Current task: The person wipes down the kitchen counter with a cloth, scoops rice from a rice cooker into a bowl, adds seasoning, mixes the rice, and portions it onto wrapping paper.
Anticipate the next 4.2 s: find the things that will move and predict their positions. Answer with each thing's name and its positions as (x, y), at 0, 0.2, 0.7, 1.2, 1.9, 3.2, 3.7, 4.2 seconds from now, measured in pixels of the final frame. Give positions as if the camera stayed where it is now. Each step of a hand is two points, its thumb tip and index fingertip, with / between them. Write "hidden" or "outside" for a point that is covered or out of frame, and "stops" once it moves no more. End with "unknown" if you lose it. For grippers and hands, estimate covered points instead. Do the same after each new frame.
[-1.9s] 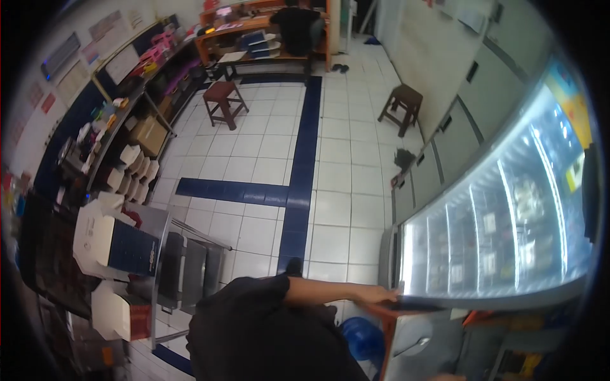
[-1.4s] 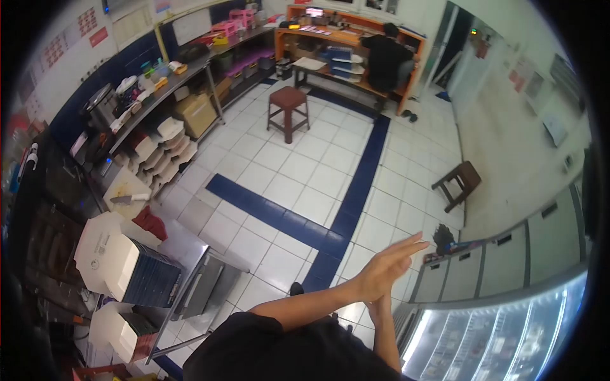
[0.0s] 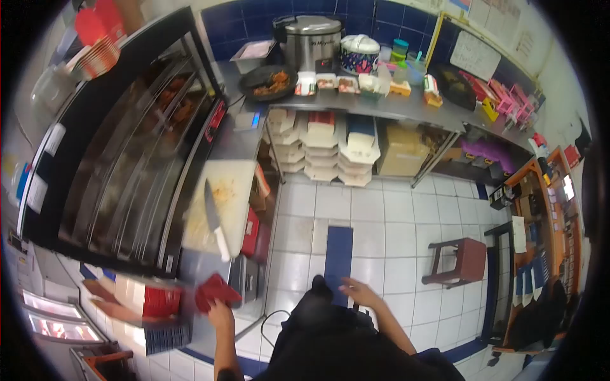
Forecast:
dark red cloth: (216, 292) (276, 267) (352, 179) (331, 128) (329, 107) (431, 112) (425, 108) (425, 108)
left hand: (226, 300)/(218, 300) (280, 270)/(280, 276) (366, 158)/(356, 144) (322, 110)/(322, 120) (337, 95)/(326, 97) (428, 82)/(429, 93) (401, 60)/(404, 67) (360, 37)/(357, 34)
right hand: (342, 288)/(345, 278) (303, 247)/(298, 243) (347, 164)/(334, 159) (359, 129)/(355, 126) (423, 201)/(421, 207) (433, 98)/(431, 96) (410, 49)/(410, 51) (362, 38)/(355, 38)

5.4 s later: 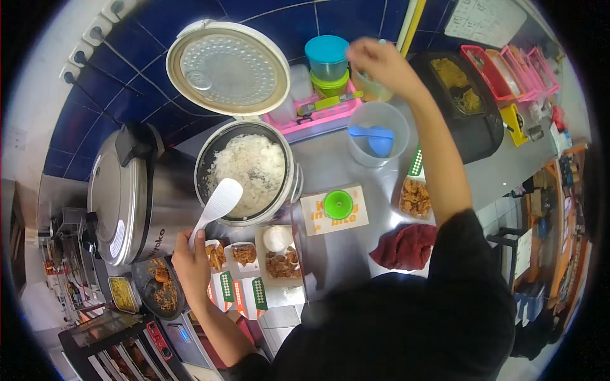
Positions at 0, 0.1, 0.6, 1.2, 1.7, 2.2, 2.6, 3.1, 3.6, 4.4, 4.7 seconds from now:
white rice paddle: (218, 205) (222, 198) (217, 191) (217, 212) (193, 197) (196, 164) (212, 170) (236, 179) (259, 165) (236, 171) (221, 174)
blue plastic rice scoop: (376, 138) (376, 138) (407, 127) (398, 124) (375, 137) stops
left hand: (198, 233)/(196, 235) (204, 224)/(200, 227) (210, 224)/(203, 229) (204, 242)/(199, 244) (211, 182)/(208, 182) (232, 156)/(227, 159) (244, 156)/(237, 159) (222, 183)/(222, 183) (255, 173)/(252, 173) (219, 178)/(222, 181) (206, 186)/(209, 181)
right hand: (349, 62)/(345, 57) (371, 123)/(369, 111) (427, 138)/(424, 129) (423, 130)/(419, 125) (301, 150)/(302, 127) (284, 157)/(273, 142) (284, 154)/(272, 141) (296, 142)/(304, 128) (295, 194)/(284, 144) (370, 167)/(371, 151) (377, 162)/(382, 159)

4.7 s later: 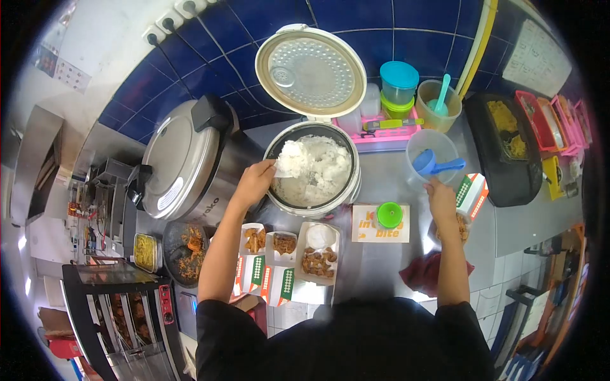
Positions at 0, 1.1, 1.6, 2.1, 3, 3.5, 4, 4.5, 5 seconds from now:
white rice paddle: (286, 164) (292, 146) (319, 171) (318, 176) (418, 155) (300, 150) (315, 186) (315, 168) (276, 167)
blue plastic rice scoop: (432, 164) (432, 164) (432, 164) (432, 164) (446, 150) (437, 156) (420, 154) (420, 154) (427, 164)
left hand: (273, 168)/(276, 166) (285, 150)/(284, 137) (308, 168)/(312, 164) (308, 168)/(313, 163) (409, 154)/(419, 143) (299, 146)/(299, 136) (306, 184)/(305, 177) (307, 166)/(309, 158) (267, 168)/(271, 160)
right hand: (426, 185)/(431, 183) (431, 188)/(432, 174) (356, 192)/(359, 148) (362, 190)/(364, 148) (466, 178)/(466, 165) (443, 177)/(443, 166) (358, 190)/(357, 143) (392, 172)/(397, 144) (436, 193)/(438, 172)

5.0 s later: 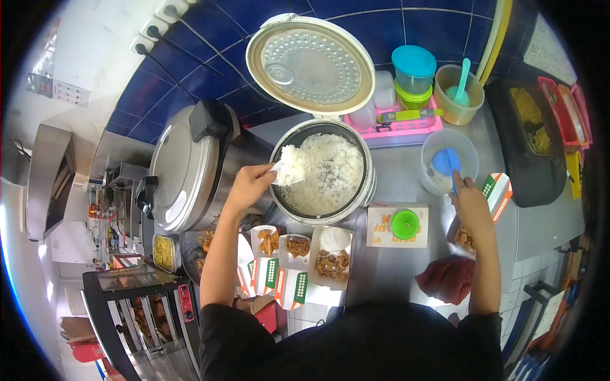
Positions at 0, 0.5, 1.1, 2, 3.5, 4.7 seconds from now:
white rice paddle: (284, 170) (384, 144) (382, 134) (310, 179) stops
blue plastic rice scoop: (448, 164) (486, 153) (466, 155) (450, 168) (410, 278) (374, 282)
clear plastic bowl: (449, 162) (449, 162) (449, 162) (451, 163) (410, 293) (410, 293)
green-lidded seasoning shaker: (404, 224) (404, 224) (404, 224) (404, 224) (421, 229) (403, 319)
left hand: (272, 175)/(276, 166) (390, 144)/(391, 136) (397, 137)/(392, 120) (296, 245)/(290, 229) (407, 308)/(407, 294) (330, 344)/(331, 326)
right hand: (457, 197)/(459, 172) (497, 182)/(498, 169) (469, 190)/(476, 171) (478, 163)/(476, 150) (408, 250)/(413, 208) (421, 323)/(415, 304)

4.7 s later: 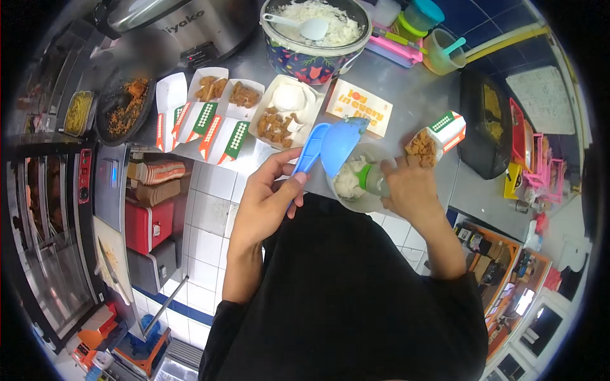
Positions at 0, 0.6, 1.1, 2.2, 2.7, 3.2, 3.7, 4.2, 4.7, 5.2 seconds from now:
blue plastic rice scoop: (330, 149) (340, 149) (338, 149) (330, 150) (358, 176) (357, 173) (356, 176) (355, 189) (347, 157) (344, 168)
green-lidded seasoning shaker: (376, 179) (400, 195) (386, 181) (436, 164) (414, 75) (424, 82) stops
left hand: (303, 176)/(302, 154) (305, 173)/(307, 150) (303, 170)/(304, 146) (329, 168)/(328, 144) (370, 189)/(367, 166) (366, 185)/(378, 170) (363, 183)/(357, 179) (362, 190)/(354, 187) (354, 178)/(361, 158) (354, 171)/(362, 155)
right hand: (390, 196)/(387, 168) (413, 211)/(418, 184) (400, 196)/(403, 170) (426, 183)/(430, 146) (403, 79)/(421, 72) (393, 179)/(397, 159) (393, 183)/(397, 163) (394, 179)/(396, 159) (394, 177)/(397, 157) (395, 174)/(399, 153)

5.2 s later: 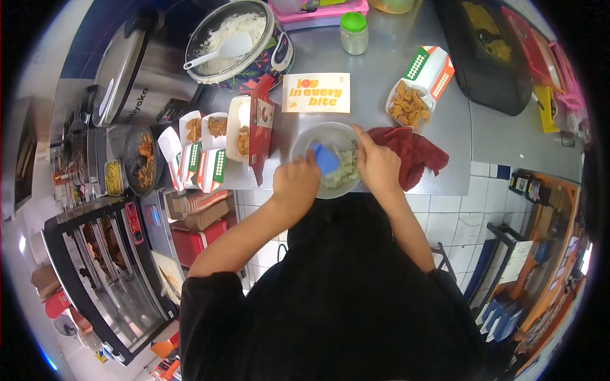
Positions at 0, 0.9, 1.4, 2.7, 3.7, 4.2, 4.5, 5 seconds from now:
blue plastic rice scoop: (324, 158) (270, 152) (238, 141) (315, 155) (331, 167) (321, 153) (330, 171) (328, 171)
clear plastic bowl: (327, 160) (330, 162) (330, 162) (330, 162) (325, 162) (327, 161) (323, 167) (316, 173)
green-lidded seasoning shaker: (354, 33) (364, 19) (319, 168) (356, 32) stops
left hand: (307, 165)/(311, 146) (246, 187)/(251, 172) (220, 178)/(229, 157) (300, 183)/(293, 158) (313, 182)/(310, 184) (310, 177)/(310, 148) (308, 180)/(323, 157) (317, 184)/(313, 192)
right hand: (361, 151)/(356, 126) (347, 37)/(372, 10) (346, 184)/(326, 148) (349, 48)/(370, 28) (353, 156)/(356, 135) (360, 154)/(358, 137) (354, 156)/(350, 133) (343, 166)/(340, 143)

